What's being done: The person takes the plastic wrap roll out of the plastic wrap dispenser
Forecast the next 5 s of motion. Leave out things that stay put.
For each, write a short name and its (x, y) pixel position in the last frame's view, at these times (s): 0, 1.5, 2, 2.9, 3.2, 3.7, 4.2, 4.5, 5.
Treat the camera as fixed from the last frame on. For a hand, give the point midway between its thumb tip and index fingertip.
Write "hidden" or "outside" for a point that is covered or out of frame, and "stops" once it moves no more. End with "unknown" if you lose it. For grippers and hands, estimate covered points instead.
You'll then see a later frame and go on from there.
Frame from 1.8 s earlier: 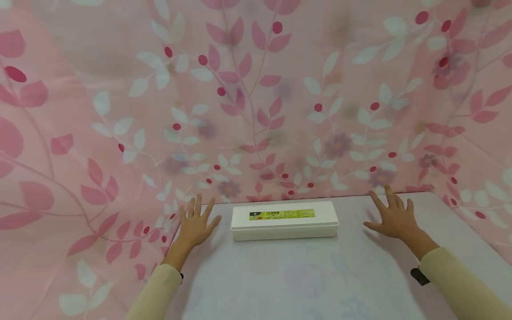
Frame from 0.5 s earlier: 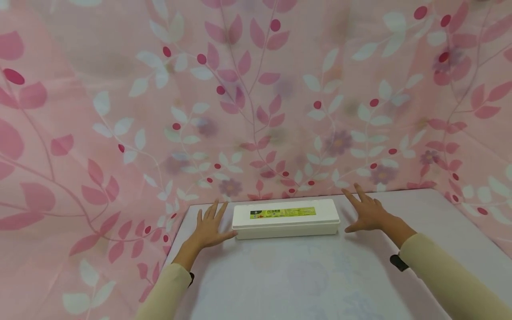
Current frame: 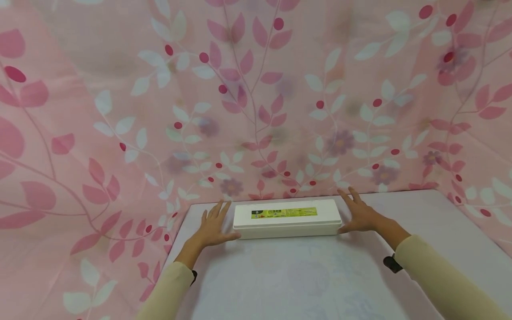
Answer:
left hand: (233, 219) (245, 215) (246, 217) (246, 218) (246, 218) (245, 219) (245, 217) (244, 216) (240, 219)
right hand: (336, 210) (324, 213) stops

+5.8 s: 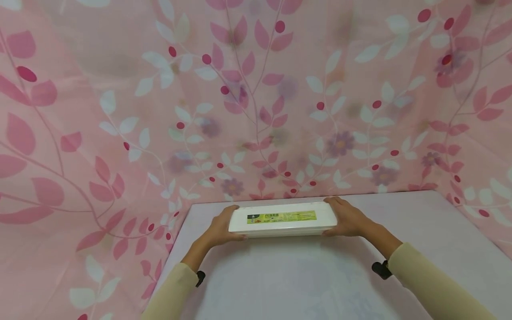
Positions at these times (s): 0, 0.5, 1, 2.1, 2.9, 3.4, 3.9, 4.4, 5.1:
white dispenser lid with green label: (282, 218) (282, 218) (282, 221) (280, 225) (279, 228) (279, 229) (280, 233) (279, 236) (276, 241)
left hand: (240, 223) (240, 224) (239, 227) (237, 231) (236, 234) (236, 235) (236, 238) (234, 241) (233, 247)
right hand: (322, 218) (322, 217) (322, 221) (321, 225) (320, 227) (321, 228) (321, 232) (320, 236) (318, 240)

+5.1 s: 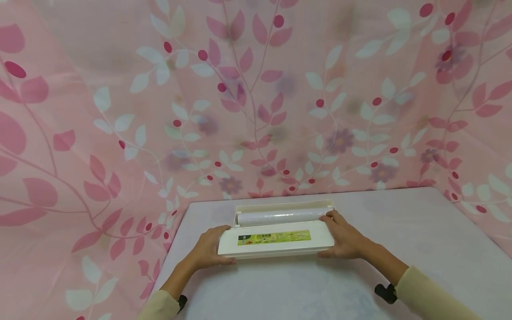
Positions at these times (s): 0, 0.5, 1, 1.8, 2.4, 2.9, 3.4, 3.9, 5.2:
white dispenser lid with green label: (275, 239) (276, 241) (275, 243) (275, 245) (274, 248) (274, 251) stops
left hand: (232, 246) (232, 247) (231, 249) (231, 250) (231, 253) (231, 256) stops
right hand: (317, 238) (318, 241) (318, 245) (317, 249) (316, 253) stops

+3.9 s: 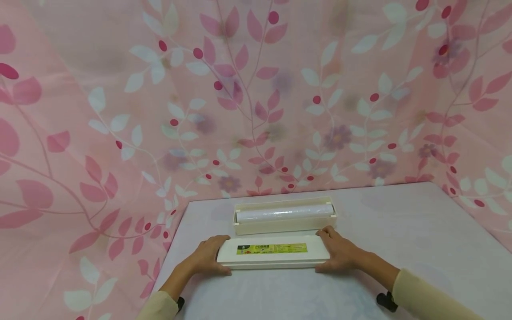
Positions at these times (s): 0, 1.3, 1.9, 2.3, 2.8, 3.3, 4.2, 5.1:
left hand: (229, 256) (228, 256) (228, 258) (228, 257) (226, 257) (222, 243) unknown
right hand: (313, 253) (314, 253) (314, 253) (315, 253) (316, 252) (322, 242) (333, 226) (336, 219)

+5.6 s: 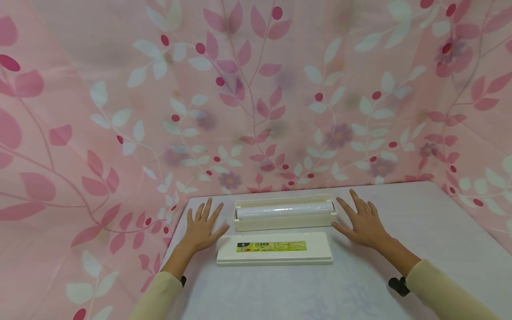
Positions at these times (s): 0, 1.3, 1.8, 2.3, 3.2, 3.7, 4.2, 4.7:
left hand: (222, 217) (228, 211) (237, 211) (239, 204) (243, 208) unknown
right hand: (335, 213) (329, 213) (321, 212) (315, 210) (310, 206) stops

